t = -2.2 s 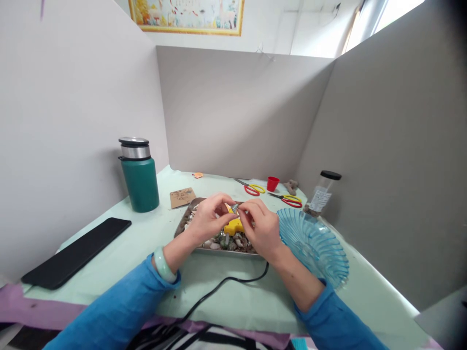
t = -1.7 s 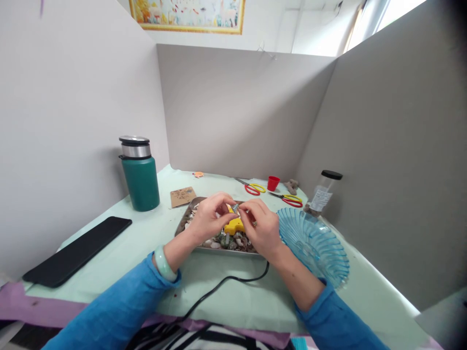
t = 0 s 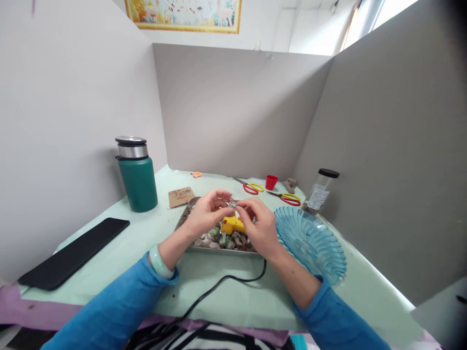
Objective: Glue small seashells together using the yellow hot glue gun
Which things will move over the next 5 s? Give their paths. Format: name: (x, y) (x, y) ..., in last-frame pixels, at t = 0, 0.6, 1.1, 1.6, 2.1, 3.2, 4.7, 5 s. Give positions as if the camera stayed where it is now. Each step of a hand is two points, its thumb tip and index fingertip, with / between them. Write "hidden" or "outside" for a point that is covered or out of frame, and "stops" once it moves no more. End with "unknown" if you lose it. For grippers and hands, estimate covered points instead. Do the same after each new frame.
left hand: (233, 210)/(230, 198) (233, 209)/(233, 201) (234, 210)/(232, 202) (233, 211)/(233, 203) (234, 212)/(232, 205) (233, 211)/(231, 204) (233, 208)/(230, 210) (232, 208)/(231, 209)

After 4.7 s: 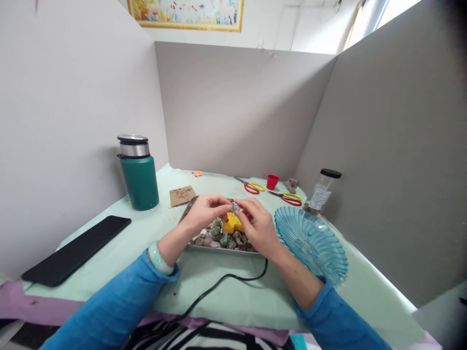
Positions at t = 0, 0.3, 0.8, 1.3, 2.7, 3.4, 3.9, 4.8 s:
yellow hot glue gun: (234, 223) (234, 223) (234, 223) (234, 223) (234, 223) (234, 223) (235, 222) (259, 202)
small grey-white seashell cluster: (236, 207) (236, 206) (239, 204) (239, 205) (234, 207) (231, 208) (221, 197) (223, 198)
left hand: (233, 207)/(231, 209) (232, 207)/(232, 209) (231, 206)/(230, 209) (228, 204)/(229, 206) (226, 203)/(227, 202) (230, 206)/(229, 207) (223, 196)/(220, 196) (223, 198)/(223, 197)
right hand: (239, 213)/(233, 202) (239, 210)/(234, 202) (241, 209)/(239, 202) (243, 206)/(238, 201) (239, 210)/(234, 205) (235, 214)/(232, 206) (236, 234)/(240, 224) (248, 211)/(248, 219)

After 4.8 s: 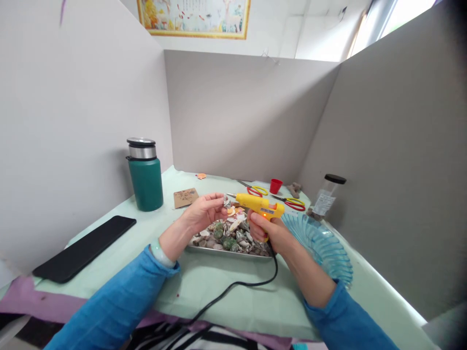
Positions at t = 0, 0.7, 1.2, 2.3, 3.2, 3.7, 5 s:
right hand: (251, 215)/(251, 222) (249, 219)/(251, 228) (250, 218)/(249, 222) (250, 217)/(252, 225) (248, 218)/(257, 230) (248, 217)/(254, 226) (248, 219)/(256, 231)

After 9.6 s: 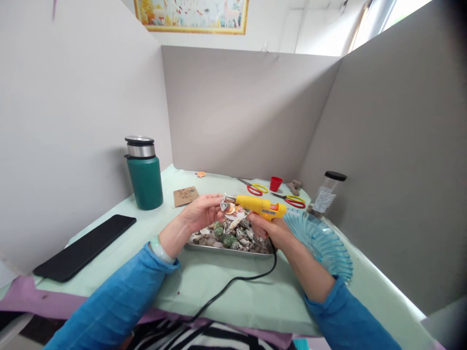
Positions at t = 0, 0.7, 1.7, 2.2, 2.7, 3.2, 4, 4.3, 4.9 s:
yellow hot glue gun: (262, 207) (261, 208) (261, 208) (261, 208) (259, 209) (259, 209) (250, 211) (239, 220) (236, 223)
small grey-white seashell cluster: (224, 204) (225, 205) (225, 205) (225, 206) (224, 205) (225, 206) (221, 198) (221, 198) (234, 203)
left hand: (225, 200)/(228, 203) (227, 201)/(229, 203) (226, 201)/(228, 204) (226, 202)/(229, 203) (226, 202)/(228, 203) (225, 201)/(229, 202) (220, 193)/(220, 197) (222, 195)/(221, 199) (231, 199)/(229, 200)
right hand: (249, 216)/(254, 226) (248, 216)/(253, 226) (247, 216)/(255, 227) (247, 216)/(252, 224) (246, 216)/(249, 222) (246, 217)/(248, 222) (242, 218)/(246, 216) (240, 231)/(240, 217) (237, 209)/(234, 204)

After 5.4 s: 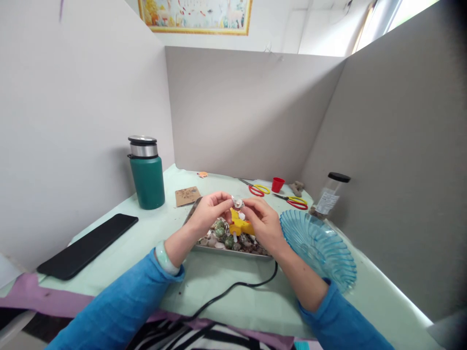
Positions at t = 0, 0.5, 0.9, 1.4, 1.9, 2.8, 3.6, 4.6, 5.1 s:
left hand: (236, 201)/(234, 204) (232, 199)/(229, 200) (233, 206)/(233, 205) (231, 205)/(233, 206) (231, 206)/(233, 207) (232, 206)/(238, 205) (239, 206)/(238, 204) (237, 208)/(232, 199) (240, 212)/(237, 203)

